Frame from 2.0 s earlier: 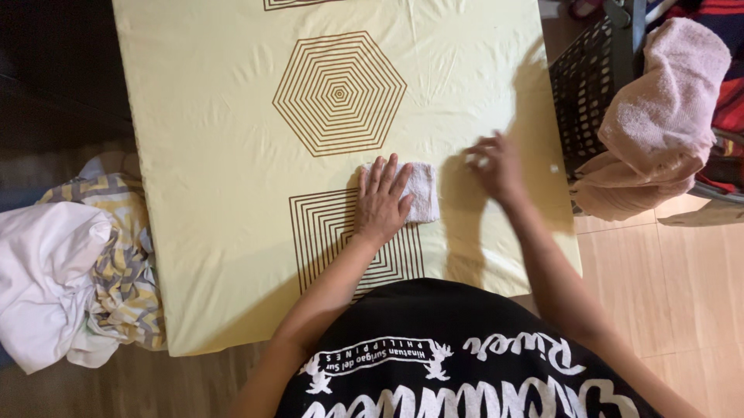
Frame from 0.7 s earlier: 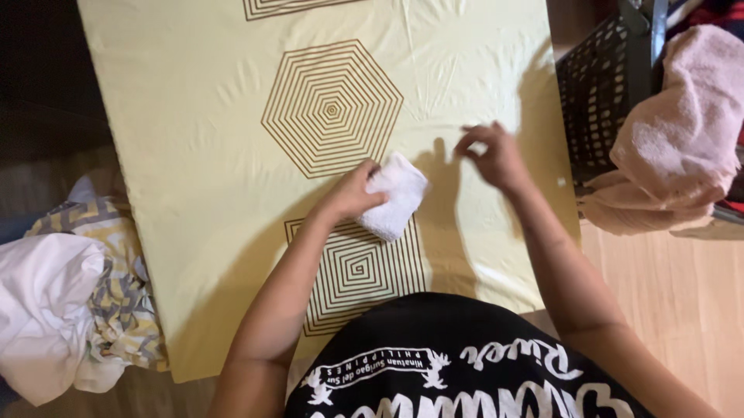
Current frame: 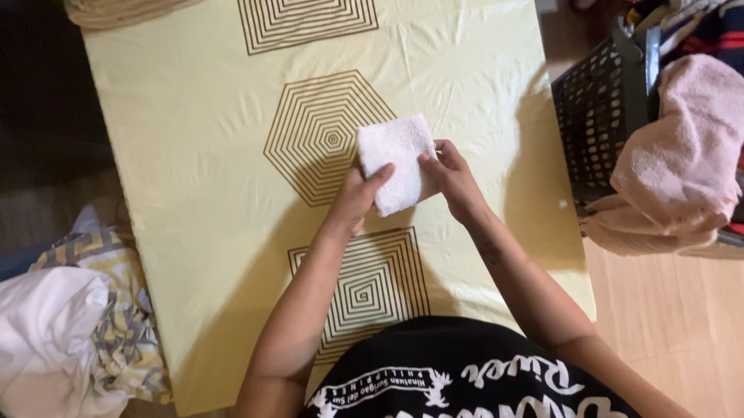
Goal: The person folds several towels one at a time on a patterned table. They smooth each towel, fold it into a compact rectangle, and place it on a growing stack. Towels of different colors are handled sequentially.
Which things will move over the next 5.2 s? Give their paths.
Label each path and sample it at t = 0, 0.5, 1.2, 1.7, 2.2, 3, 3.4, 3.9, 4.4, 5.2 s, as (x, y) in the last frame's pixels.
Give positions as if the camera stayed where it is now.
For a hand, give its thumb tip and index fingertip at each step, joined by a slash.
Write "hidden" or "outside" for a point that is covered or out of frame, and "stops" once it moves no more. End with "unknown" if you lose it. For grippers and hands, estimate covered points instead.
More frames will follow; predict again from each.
small white towel: (399, 163) outside outside outside outside outside outside outside outside hidden
pink fringed hand towel: (677, 157) (677, 157) (677, 157) (677, 157) (677, 157) (677, 157) (677, 157) (726, 144) (714, 141) (458, 188)
left hand: (392, 166)/(386, 146) outside outside outside outside outside (402, 10)/outside (448, 219)/(457, 199) (454, 223)/(464, 200) (330, 203)/(330, 195)
right hand: (425, 157)/(421, 152) outside outside outside outside outside (423, 34)/outside (631, 179)/(666, 163) (667, 186)/(687, 159) (461, 233)/(462, 203)

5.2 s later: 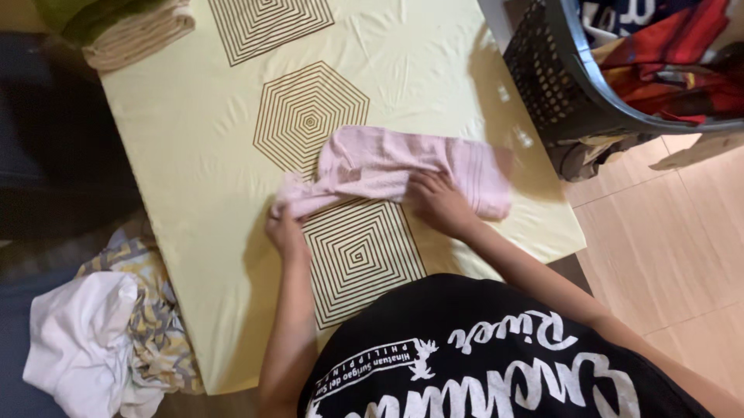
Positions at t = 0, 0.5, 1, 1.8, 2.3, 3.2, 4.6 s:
pink fringed hand towel: (401, 168) (371, 199) (374, 171) (348, 193) (337, 193) (336, 156) (338, 178)
left hand: (290, 206)/(288, 198) (267, 218)/(258, 212) (257, 215)/(252, 205) (191, 214)/(184, 209) (137, 231)/(125, 229) (229, 265)/(235, 254) (350, 180)/(337, 153)
right hand: (414, 211)/(408, 181) (444, 159)/(444, 157) (416, 174)/(408, 162) (460, 139)/(459, 134) (523, 119)/(521, 114) (479, 159)/(467, 159) (370, 167)/(355, 145)

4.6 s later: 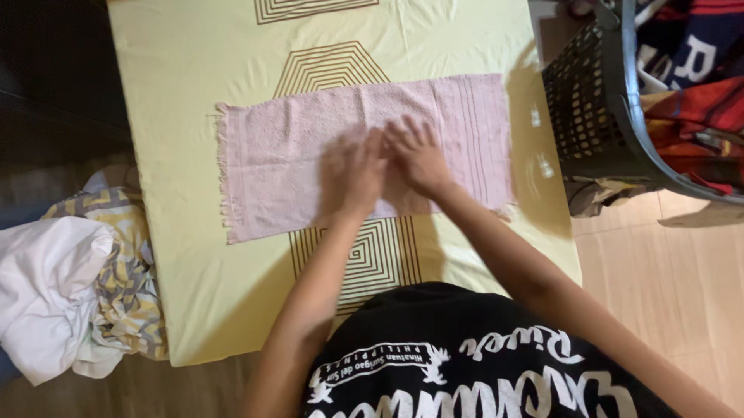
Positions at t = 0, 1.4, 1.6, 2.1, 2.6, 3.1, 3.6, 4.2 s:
pink fringed hand towel: (366, 157) (372, 163) (368, 157) (364, 146) (359, 153) (353, 158) (344, 160) (335, 159)
left hand: (376, 162)/(370, 131) (282, 142)/(264, 120) (407, 179)/(407, 175) (475, 87)/(476, 87) (485, 82)/(489, 78) (392, 76)/(404, 77) (378, 88)/(383, 84) (412, 92)/(415, 78)
right hand: (399, 153)/(389, 127) (497, 96)/(500, 81) (509, 86)/(513, 72) (495, 186)/(511, 177) (496, 184)/(502, 180) (410, 191)/(410, 193) (402, 201)/(401, 200) (429, 185)/(430, 171)

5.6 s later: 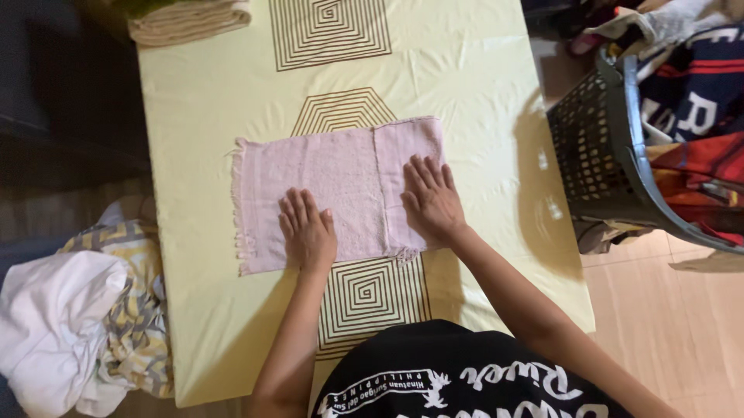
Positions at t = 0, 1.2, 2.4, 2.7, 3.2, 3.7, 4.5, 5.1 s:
pink fringed hand towel: (343, 195) (388, 194) (382, 190) (383, 190) (381, 191) (380, 193) (378, 187) (388, 184)
left hand: (329, 212)/(305, 190) (368, 228)/(354, 203) (346, 128)/(351, 126) (359, 131)/(361, 127) (362, 131)/(360, 128) (337, 157)/(332, 142) (373, 202)/(347, 175) (374, 219)/(368, 190)
right hand: (406, 195)/(410, 164) (345, 180)/(350, 181) (373, 238)/(377, 241) (374, 241)/(382, 249) (375, 243)/(381, 255) (400, 233)/(407, 227) (392, 207)/(386, 181) (390, 161)/(393, 134)

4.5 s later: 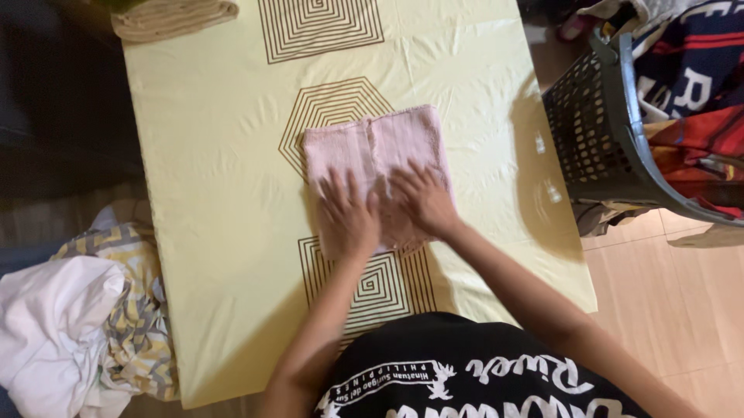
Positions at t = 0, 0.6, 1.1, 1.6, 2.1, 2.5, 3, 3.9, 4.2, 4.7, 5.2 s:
pink fringed hand towel: (378, 178) (389, 173) (421, 190) (411, 191) (412, 189) (411, 195) (408, 177) (401, 167) (402, 168) (401, 168) (409, 164)
left hand: (374, 192)/(346, 167) (376, 210)/(368, 180) (402, 222)/(394, 191) (378, 267)/(375, 240) (359, 256)/(365, 246) (355, 258)/(360, 249) (340, 169)/(330, 154) (342, 139)/(335, 132) (390, 153)/(392, 141) (379, 172)/(362, 146) (356, 180)/(337, 172)
right hand: (393, 197)/(386, 171) (390, 150)/(391, 122) (439, 204)/(457, 170) (466, 261)/(461, 233) (485, 244)/(480, 238) (486, 252)/(478, 240) (484, 153)/(484, 150) (468, 149)/(480, 133) (421, 170)/(419, 142) (417, 171)/(424, 141) (419, 173)/(426, 143)

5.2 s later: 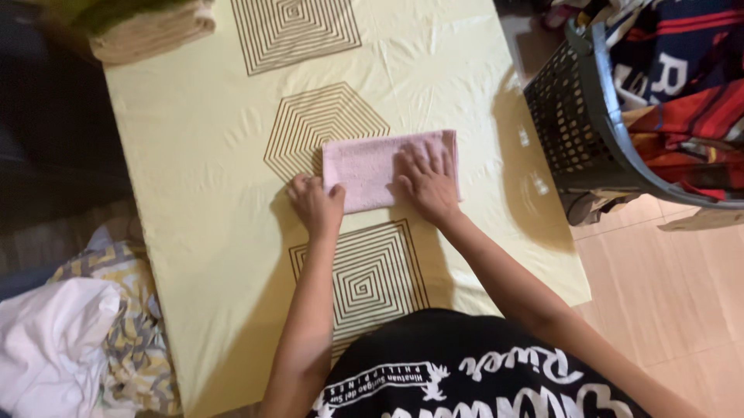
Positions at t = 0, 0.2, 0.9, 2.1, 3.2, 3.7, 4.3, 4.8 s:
pink fringed hand towel: (389, 171) (395, 169) (420, 164) (415, 158) outside outside outside outside
left hand: (340, 191)/(320, 184) (347, 179)/(330, 169) (446, 179)/(440, 156) (412, 163)/(390, 146) outside outside (333, 46)/(335, 31) (381, 214)/(387, 191)
right hand: (399, 179)/(405, 149) (387, 187)/(391, 156) (451, 155)/(443, 164) (430, 169)/(444, 166) outside outside (363, 69)/(362, 34) (421, 226)/(417, 199)

